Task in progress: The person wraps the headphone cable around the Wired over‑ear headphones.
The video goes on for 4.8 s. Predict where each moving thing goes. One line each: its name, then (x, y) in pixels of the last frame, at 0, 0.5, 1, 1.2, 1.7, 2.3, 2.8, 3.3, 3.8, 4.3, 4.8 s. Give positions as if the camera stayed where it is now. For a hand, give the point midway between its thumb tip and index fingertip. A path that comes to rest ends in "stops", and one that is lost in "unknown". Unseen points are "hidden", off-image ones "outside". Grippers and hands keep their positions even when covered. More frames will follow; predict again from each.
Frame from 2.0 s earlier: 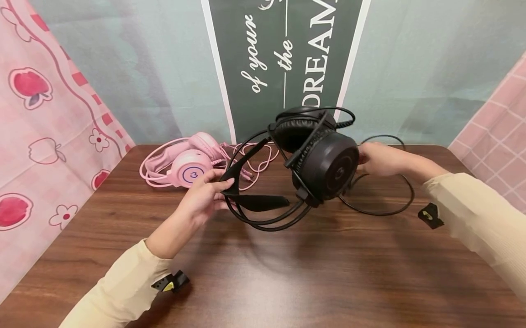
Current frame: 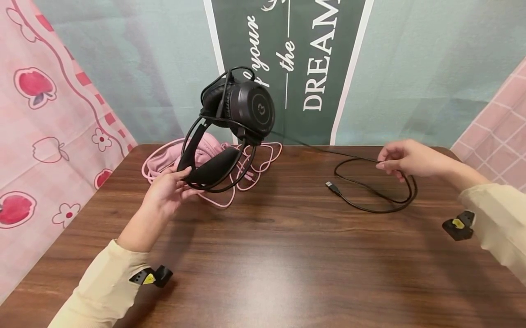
black wired over-ear headphones: (233, 128) (233, 135) (260, 152) (267, 154) (278, 165) (293, 187) (306, 203) (314, 220) (317, 231) (319, 234) (316, 220)
left hand: (193, 165) (192, 168) (211, 172) (216, 174) (225, 179) (238, 188) (246, 195) (253, 204) (257, 207) (257, 207) (250, 201)
right hand: (388, 166) (372, 179) (345, 166) (337, 160) (327, 156) (328, 152) (329, 156) (327, 166) (321, 181) (326, 177) (344, 163)

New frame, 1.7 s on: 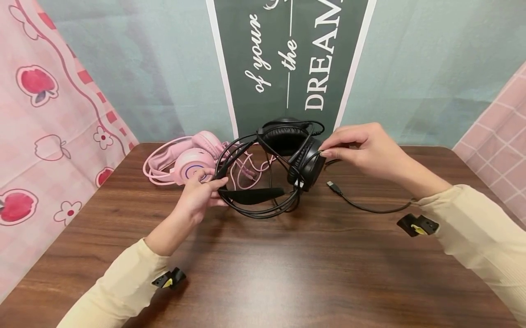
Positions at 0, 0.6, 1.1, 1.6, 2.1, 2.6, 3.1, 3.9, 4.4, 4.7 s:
black wired over-ear headphones: (279, 164) (295, 187) (308, 202) (316, 219) (319, 231) (320, 233) (318, 219) (285, 165) (276, 154) (263, 143)
left hand: (227, 178) (240, 187) (248, 194) (254, 203) (259, 206) (259, 207) (251, 200) (223, 182) (218, 180) (210, 175)
right hand: (329, 155) (330, 151) (331, 155) (329, 165) (323, 181) (328, 176) (346, 162) (373, 160) (374, 170) (376, 179)

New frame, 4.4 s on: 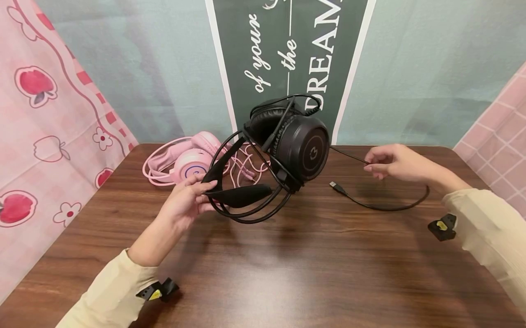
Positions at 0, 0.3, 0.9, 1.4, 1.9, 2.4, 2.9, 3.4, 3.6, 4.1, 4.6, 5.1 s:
black wired over-ear headphones: (275, 155) (263, 143) (249, 137) (250, 130) (265, 148) (279, 161) (282, 166) (286, 176) (291, 181) (298, 194) (301, 198) (302, 201)
left hand: (217, 181) (210, 176) (202, 171) (211, 169) (218, 179) (227, 184) (232, 185) (235, 189) (238, 191) (242, 198) stops
right hand: (375, 170) (377, 179) (390, 160) (366, 174) (355, 167) (346, 162) (332, 167) (327, 169) (327, 168) (330, 169) (320, 175) (321, 178)

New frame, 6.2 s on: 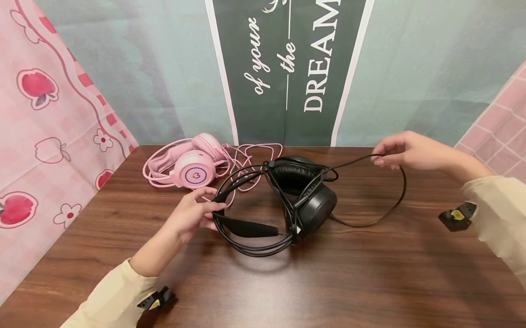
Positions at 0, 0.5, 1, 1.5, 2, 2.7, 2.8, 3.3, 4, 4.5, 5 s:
black wired over-ear headphones: (284, 204) (275, 204) (302, 223) (317, 221) (303, 195) (275, 160) (275, 160) (263, 152) (259, 146) (263, 147) (275, 155)
left hand: (226, 202) (219, 205) (240, 212) (249, 213) (239, 205) (221, 191) (220, 190) (215, 187) (214, 181) (218, 177) (229, 179)
right hand: (384, 162) (392, 161) (360, 143) (341, 168) (349, 172) (364, 167) (365, 167) (364, 183) (358, 180) (343, 193) (338, 195)

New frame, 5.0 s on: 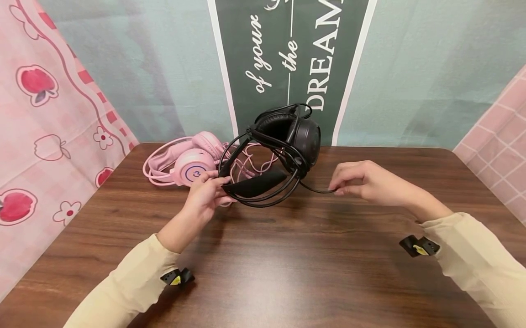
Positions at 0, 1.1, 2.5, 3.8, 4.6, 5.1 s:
black wired over-ear headphones: (276, 154) (296, 167) (302, 175) (303, 184) (306, 181) (307, 182)
left hand: (229, 178) (251, 179) (262, 182) (264, 189) stops
right hand: (340, 195) (346, 180) (338, 174) (331, 188) (310, 217) (313, 217)

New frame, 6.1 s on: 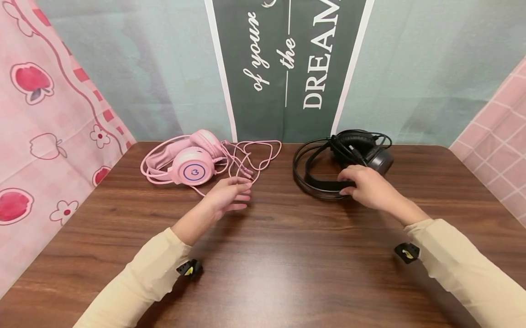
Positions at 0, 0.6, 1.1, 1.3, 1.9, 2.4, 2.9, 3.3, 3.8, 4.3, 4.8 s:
black wired over-ear headphones: (345, 162) (398, 152) stops
pink wired over-ear headphones: (190, 159) (190, 159) (190, 159) (190, 159) (190, 159) (190, 159) (190, 159) (190, 159) (192, 161) (219, 167) (246, 172)
left hand: (254, 184) (237, 183) (225, 179) (218, 176) (170, 157) (146, 163) (156, 173) (155, 174) (159, 178) (186, 181) (214, 189)
right hand: (347, 188) (394, 173) (397, 174) (387, 173) (342, 186) (324, 203) (316, 215) (316, 219) (319, 213) (331, 197) (336, 185)

